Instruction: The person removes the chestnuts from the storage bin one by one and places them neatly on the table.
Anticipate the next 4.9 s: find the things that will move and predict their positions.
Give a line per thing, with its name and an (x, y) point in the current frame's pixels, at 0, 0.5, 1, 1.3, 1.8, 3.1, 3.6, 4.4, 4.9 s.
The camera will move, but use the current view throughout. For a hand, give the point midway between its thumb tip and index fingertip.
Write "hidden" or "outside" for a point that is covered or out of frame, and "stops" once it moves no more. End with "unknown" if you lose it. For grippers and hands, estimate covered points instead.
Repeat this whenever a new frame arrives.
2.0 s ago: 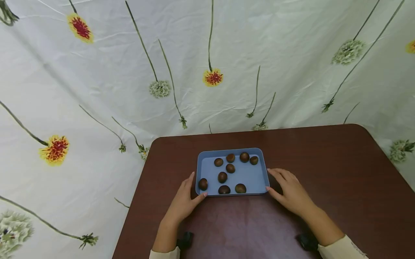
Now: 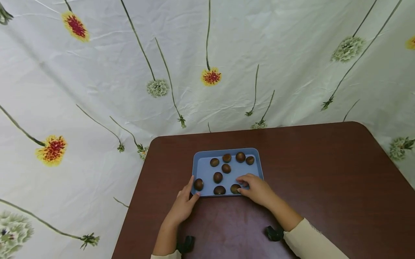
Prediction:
brown chestnut: (235, 189) (235, 187) (237, 183) (238, 183) (238, 181) (264, 170) (268, 173) stops
right hand: (228, 185) (226, 186) (228, 182) (228, 182) (229, 181) (256, 170) (261, 172) stops

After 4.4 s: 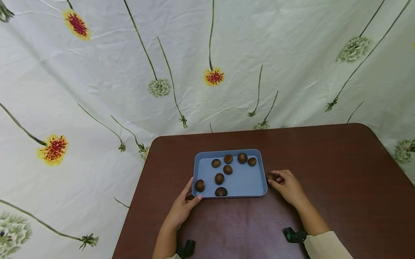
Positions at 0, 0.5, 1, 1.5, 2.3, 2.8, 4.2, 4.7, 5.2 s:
right hand: (262, 176) (263, 175) (266, 174) (265, 174) (240, 181) (228, 184) (212, 189) (212, 189) (213, 186)

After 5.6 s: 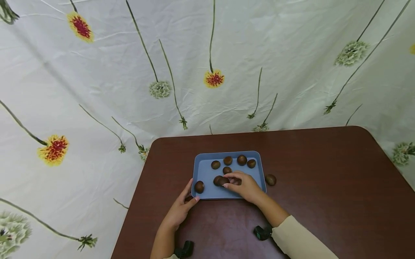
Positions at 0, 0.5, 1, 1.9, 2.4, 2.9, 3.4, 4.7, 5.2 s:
dark brown chestnut: (224, 181) (233, 178) (252, 174) (283, 173) (283, 178) stops
right hand: (215, 180) (225, 177) (245, 173) (275, 171) (274, 175) (274, 176) (274, 176) (274, 169) (262, 172)

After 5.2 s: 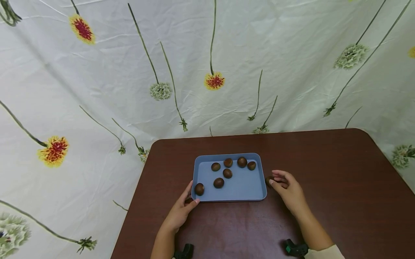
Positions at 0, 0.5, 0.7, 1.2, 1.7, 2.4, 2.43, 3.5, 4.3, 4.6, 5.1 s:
right hand: (263, 174) (253, 178) (250, 179) (239, 182) (230, 181) (217, 181) (217, 181) (210, 181) (208, 187) stops

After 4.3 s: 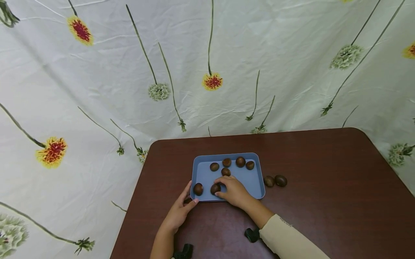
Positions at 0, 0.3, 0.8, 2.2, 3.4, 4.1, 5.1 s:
reddish-brown chestnut: (215, 189) (216, 189) (216, 188) (234, 180) (282, 172) (294, 175) (294, 180)
right hand: (206, 187) (206, 188) (207, 187) (225, 179) (275, 170) (287, 173) (286, 177)

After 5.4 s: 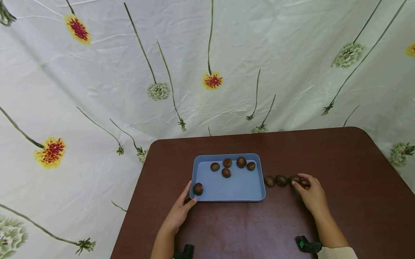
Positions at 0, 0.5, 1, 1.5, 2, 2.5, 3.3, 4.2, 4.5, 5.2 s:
right hand: (287, 177) (287, 177) (289, 174) (289, 171) (281, 171) (267, 176) (240, 182) (207, 189) (201, 190) (193, 187)

